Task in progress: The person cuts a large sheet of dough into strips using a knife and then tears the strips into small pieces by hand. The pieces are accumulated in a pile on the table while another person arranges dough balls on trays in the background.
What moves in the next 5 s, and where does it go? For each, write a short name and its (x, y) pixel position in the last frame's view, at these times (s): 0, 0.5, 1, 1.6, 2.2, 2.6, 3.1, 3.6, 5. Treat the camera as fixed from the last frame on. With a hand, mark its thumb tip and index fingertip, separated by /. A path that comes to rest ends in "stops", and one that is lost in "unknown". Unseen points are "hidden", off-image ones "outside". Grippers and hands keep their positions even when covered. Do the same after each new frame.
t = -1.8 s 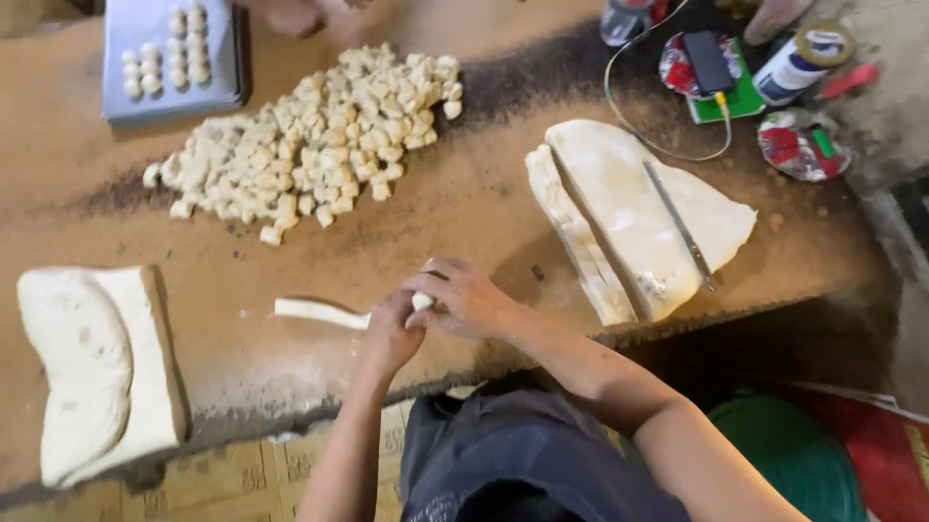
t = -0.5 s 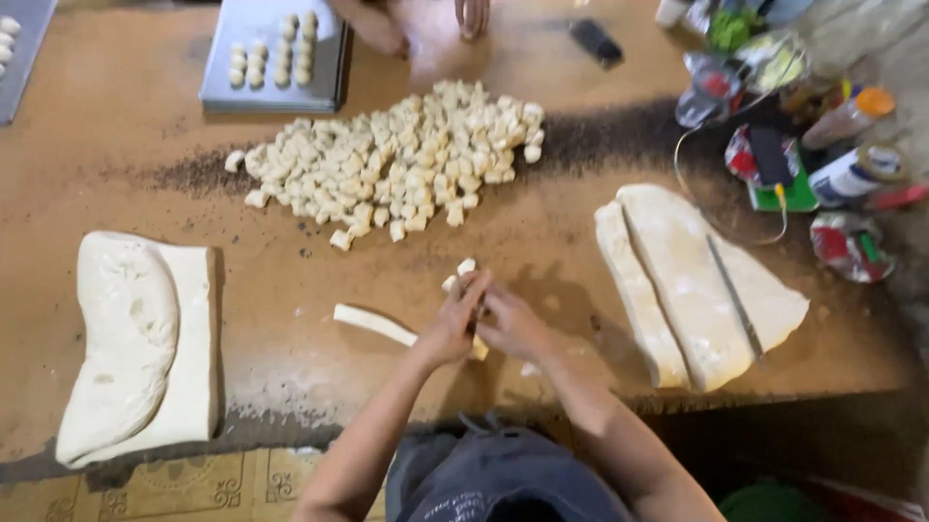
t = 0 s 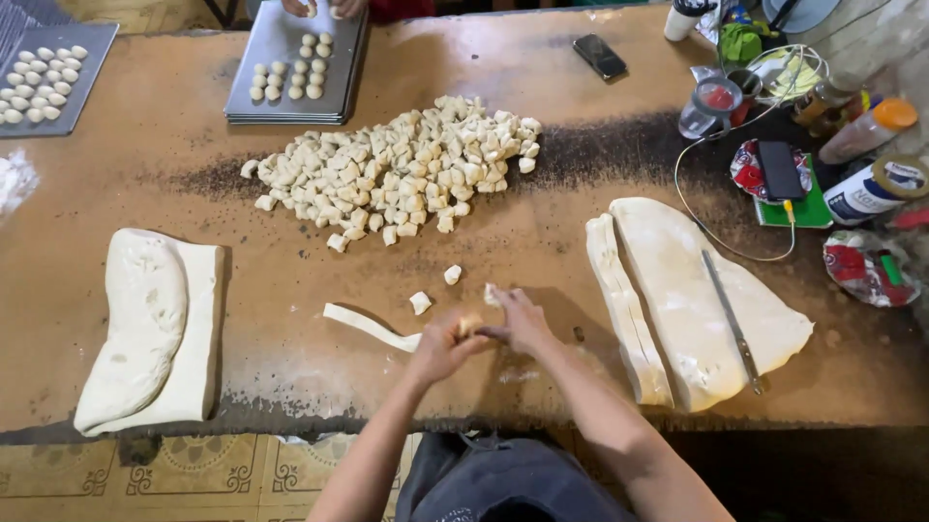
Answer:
long dough strip: (402, 342) (396, 343) (384, 338) (384, 340) (367, 333) (360, 330) (365, 330) (372, 333) (381, 333)
left hand: (485, 349)/(480, 341) (475, 357)/(480, 359) (462, 333)/(455, 338) (451, 335)/(451, 340) (443, 329)/(444, 331) (414, 344)/(432, 289) (417, 337)/(426, 298) (442, 351)/(451, 350) (417, 345)/(426, 282)
right hand: (475, 334)/(490, 294) (472, 311)/(491, 310) (454, 309)/(466, 306) (445, 314)/(454, 309) (432, 319)/(444, 310) (411, 341)/(423, 331) (429, 330)/(439, 299) (440, 306)/(461, 300) (419, 332)/(428, 291)

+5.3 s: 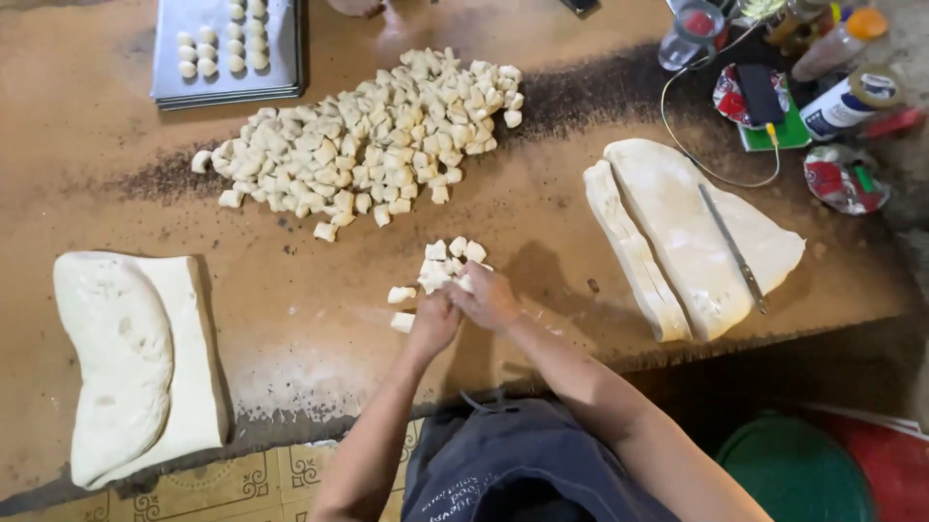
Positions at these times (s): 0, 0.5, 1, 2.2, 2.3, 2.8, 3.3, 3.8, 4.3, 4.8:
long dough strip: (414, 322) (432, 292) (452, 292) (459, 294) (458, 282) (478, 288) hidden hidden hidden hidden
handful of dough pieces: (447, 264) (447, 264) (447, 264) (447, 264) (447, 264) (447, 264) (447, 264) (440, 256) (479, 146) hidden
left hand: (460, 297)/(466, 291) (450, 294)/(451, 268) (447, 312)/(447, 247) (453, 308)/(459, 246) (462, 288)/(467, 266) (469, 300)/(475, 247) (448, 297)/(464, 254) (468, 322)/(482, 295) (475, 172)/(456, 144) (570, 225)/(572, 220)
right hand: (449, 291)/(460, 276) (440, 292)/(445, 279) (446, 307)/(453, 301) (448, 305)/(459, 296) (454, 285)/(452, 273) (473, 295)/(477, 289) (457, 290)/(466, 272) (459, 279)/(483, 252) (475, 200)/(507, 144) (591, 200)/(589, 198)

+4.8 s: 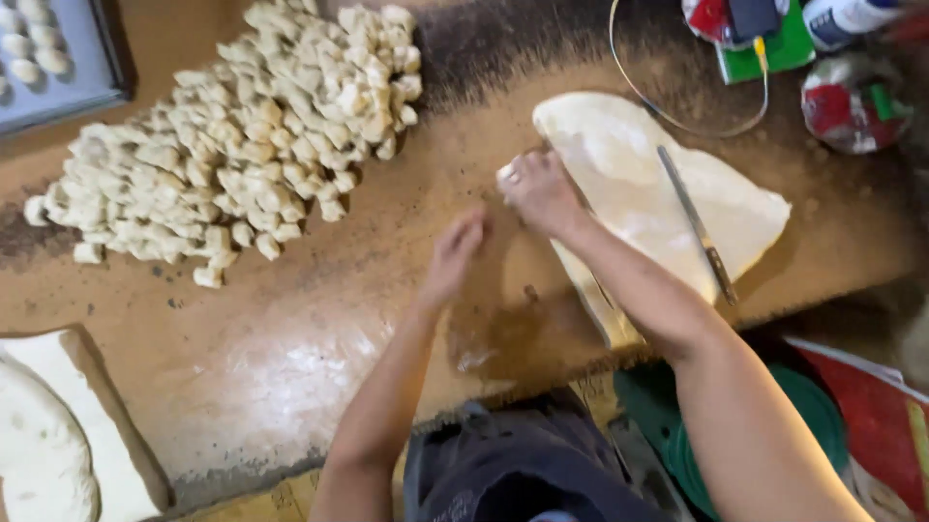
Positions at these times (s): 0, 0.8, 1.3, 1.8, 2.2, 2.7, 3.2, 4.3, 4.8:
long dough strip: (563, 254) (589, 269) (641, 348) (717, 463) (338, 417) (341, 381) stops
long dough strip with a knobby end: (584, 264) (585, 260) (575, 240) (558, 232) stops
left hand: (491, 231)/(495, 222) (589, 268)/(617, 230) (530, 210)/(568, 191) (504, 448)/(521, 430) (405, 444)/(408, 427) (414, 349)/(408, 333) (407, 346)/(408, 294) (400, 346)/(389, 302) (408, 350)/(411, 332)
right hand: (519, 187)/(517, 182) (589, 270)/(604, 274) unknown

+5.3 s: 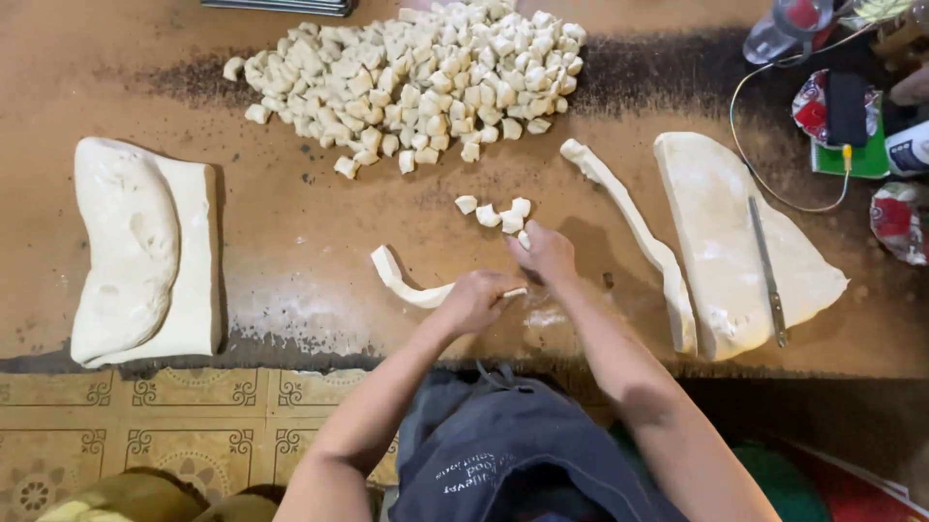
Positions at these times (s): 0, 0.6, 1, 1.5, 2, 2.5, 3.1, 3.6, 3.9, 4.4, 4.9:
long dough strip: (433, 297) (431, 303) (411, 288) (393, 261) (395, 255) (394, 258) (401, 264) (426, 280) (415, 265) (448, 272) (492, 263)
left hand: (501, 286)/(508, 284) (503, 285)/(508, 285) (482, 252)/(486, 247) (443, 262)/(448, 212) (449, 265)/(445, 224) (450, 273)/(459, 253) (459, 280)/(471, 255) (487, 277)/(484, 282) (454, 264)/(468, 210) (451, 268)/(459, 223) (497, 275)/(505, 260)
right hand: (504, 238)/(524, 232) (504, 239)/(521, 232) (476, 247)/(484, 235) (450, 260)/(449, 252) (456, 260)/(469, 219) (461, 238)/(483, 219) (462, 248)/(484, 227) (475, 240)/(494, 233) (449, 265)/(455, 250) (453, 262)/(473, 225) (487, 241)/(506, 225)

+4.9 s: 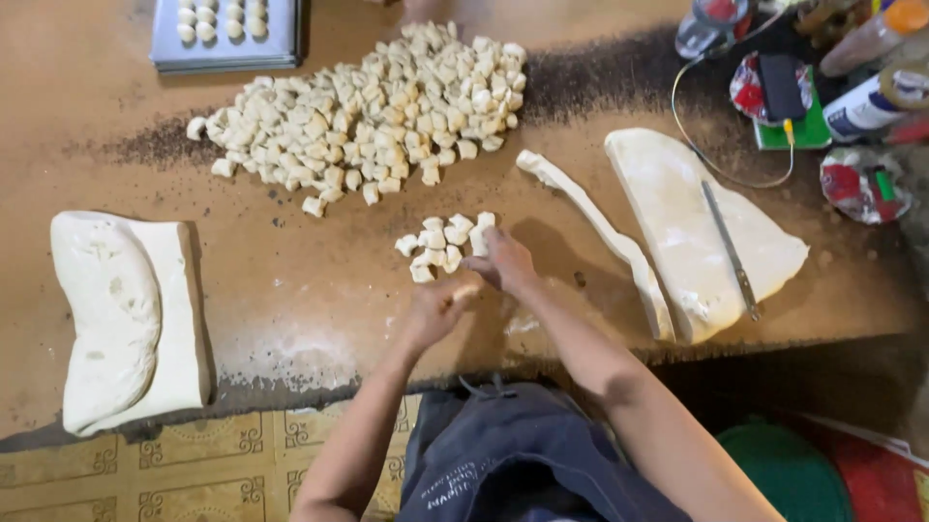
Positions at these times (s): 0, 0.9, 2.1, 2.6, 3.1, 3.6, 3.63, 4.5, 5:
long dough strip: (464, 291) (427, 270) (472, 265) (452, 264) hidden hidden hidden hidden hidden
long dough strip with a knobby end: (610, 233) (610, 233) (610, 233) (610, 233) (610, 233) (610, 233) (610, 233) (566, 250) (390, 293)
handful of dough pieces: (444, 242) (444, 242) (444, 242) (444, 242) (444, 242) (498, 150) (513, 129) hidden hidden
left hand: (471, 302)/(477, 287) (429, 285)/(439, 247) (467, 288)/(478, 246) (453, 271)/(460, 227) (441, 280)/(438, 266) (483, 181)/(485, 136) (495, 164)/(486, 113) (510, 248)/(506, 230) (394, 301)/(392, 294)
right hand: (458, 271)/(475, 253) (417, 291)/(421, 276) (466, 287)/(466, 267) (448, 267)/(452, 240) (470, 277)/(483, 238) (490, 176)/(516, 133) (504, 155)/(540, 113) (610, 282)/(622, 280) (434, 290)/(431, 266)

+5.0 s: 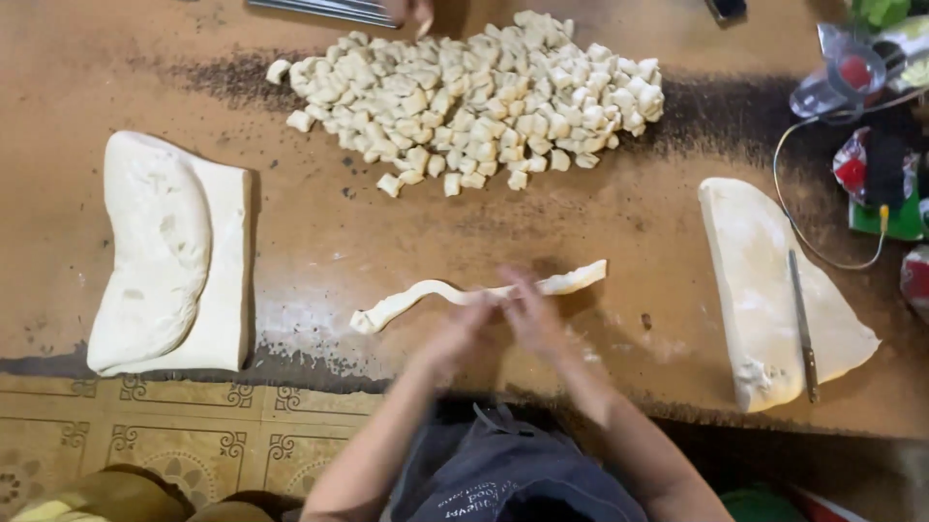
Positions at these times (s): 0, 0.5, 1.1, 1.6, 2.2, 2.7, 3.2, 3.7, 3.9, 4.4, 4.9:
long dough strip with a knobby end: (476, 297) (475, 295) (522, 341) (446, 295) (451, 298) (505, 308) (492, 307) (433, 282) (433, 275) (428, 264) (440, 257)
small dough piece: hidden hidden hidden hidden hidden hidden (584, 258) (568, 241) stops
left hand: (485, 310)/(472, 297) (537, 348)/(533, 309) (581, 338)/(581, 320) (554, 286)/(551, 268) (524, 282)/(553, 226) (577, 294)/(581, 264) (580, 324)/(588, 318) (508, 301)/(527, 271) (505, 304)/(525, 277) (511, 269)/(530, 254) (512, 257)/(527, 244)
right hand: (512, 300)/(513, 274) (573, 278)/(595, 264) (592, 309)/(599, 314) (549, 271)/(549, 256) (524, 282)/(533, 257) (564, 282)/(575, 245) (568, 276)/(587, 260) (537, 306)/(538, 286) (533, 315)/(537, 300) (535, 291)/(535, 288) (541, 285)/(542, 288)

